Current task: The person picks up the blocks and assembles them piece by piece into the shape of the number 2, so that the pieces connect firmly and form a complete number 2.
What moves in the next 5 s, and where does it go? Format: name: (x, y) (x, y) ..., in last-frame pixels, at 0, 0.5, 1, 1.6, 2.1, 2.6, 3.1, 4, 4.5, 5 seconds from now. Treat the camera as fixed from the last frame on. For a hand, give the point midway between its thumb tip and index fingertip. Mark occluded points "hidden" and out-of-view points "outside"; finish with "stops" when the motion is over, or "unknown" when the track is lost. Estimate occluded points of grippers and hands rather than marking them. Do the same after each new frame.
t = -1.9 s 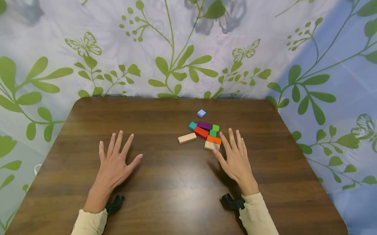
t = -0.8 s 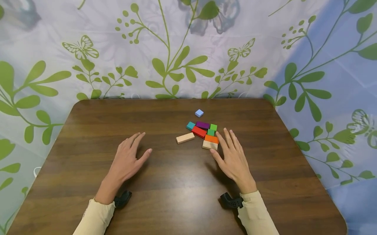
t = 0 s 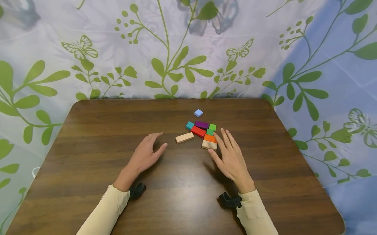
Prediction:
left hand: (167, 139) (176, 138) (180, 138) stops

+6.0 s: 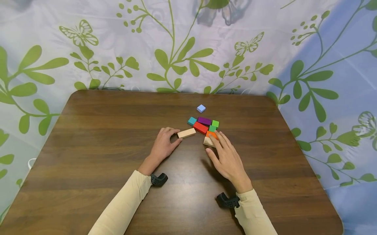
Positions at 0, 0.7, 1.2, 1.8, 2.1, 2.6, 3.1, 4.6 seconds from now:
long plain wooden block: (187, 133) (186, 133) (184, 135) (182, 142) (179, 149) (179, 155) (178, 160) (176, 160)
left hand: (184, 135) (183, 135) (180, 138) (177, 145) (175, 152) (174, 158) (174, 161) (172, 162)

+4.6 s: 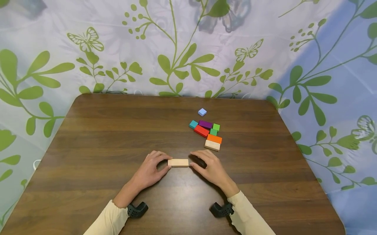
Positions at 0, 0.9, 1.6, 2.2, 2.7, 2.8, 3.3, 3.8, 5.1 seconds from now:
short plain wooden block: (213, 146) (213, 146) (212, 145) (212, 146) (211, 146) (211, 146) (207, 149) (202, 156) (197, 163)
right hand: (193, 160) (216, 146) (217, 147) (217, 148) (217, 148) (217, 148) (213, 152) (207, 158) (202, 165)

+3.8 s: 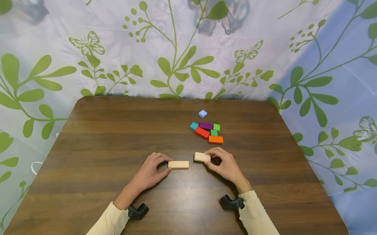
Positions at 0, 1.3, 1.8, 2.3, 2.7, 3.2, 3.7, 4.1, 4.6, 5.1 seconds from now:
short plain wooden block: (202, 157) (197, 165) stops
right hand: (207, 160) (202, 167) (202, 167) (201, 167) (201, 167) (201, 167) (201, 165) (206, 158) (212, 148) (219, 141)

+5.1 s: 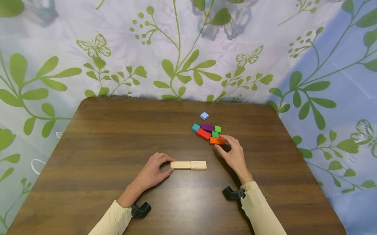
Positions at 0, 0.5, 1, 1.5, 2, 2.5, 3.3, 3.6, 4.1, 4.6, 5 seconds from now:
orange block: (217, 141) (217, 141) (217, 141) (216, 142) (212, 144) (204, 146) (195, 150) (191, 151) (187, 152) (184, 153) (183, 154)
right hand: (220, 142) (221, 141) (222, 142) (222, 143) (218, 145) (210, 147) (199, 149) (196, 150) (193, 151) stops

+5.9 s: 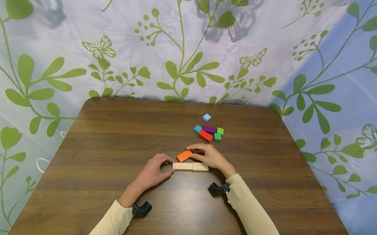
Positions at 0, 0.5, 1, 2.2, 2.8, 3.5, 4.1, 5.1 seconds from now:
dark green cube: (217, 136) (217, 136) (217, 136) hidden hidden (228, 135) stops
right hand: (191, 153) (191, 152) (195, 148) (211, 138) (212, 137) stops

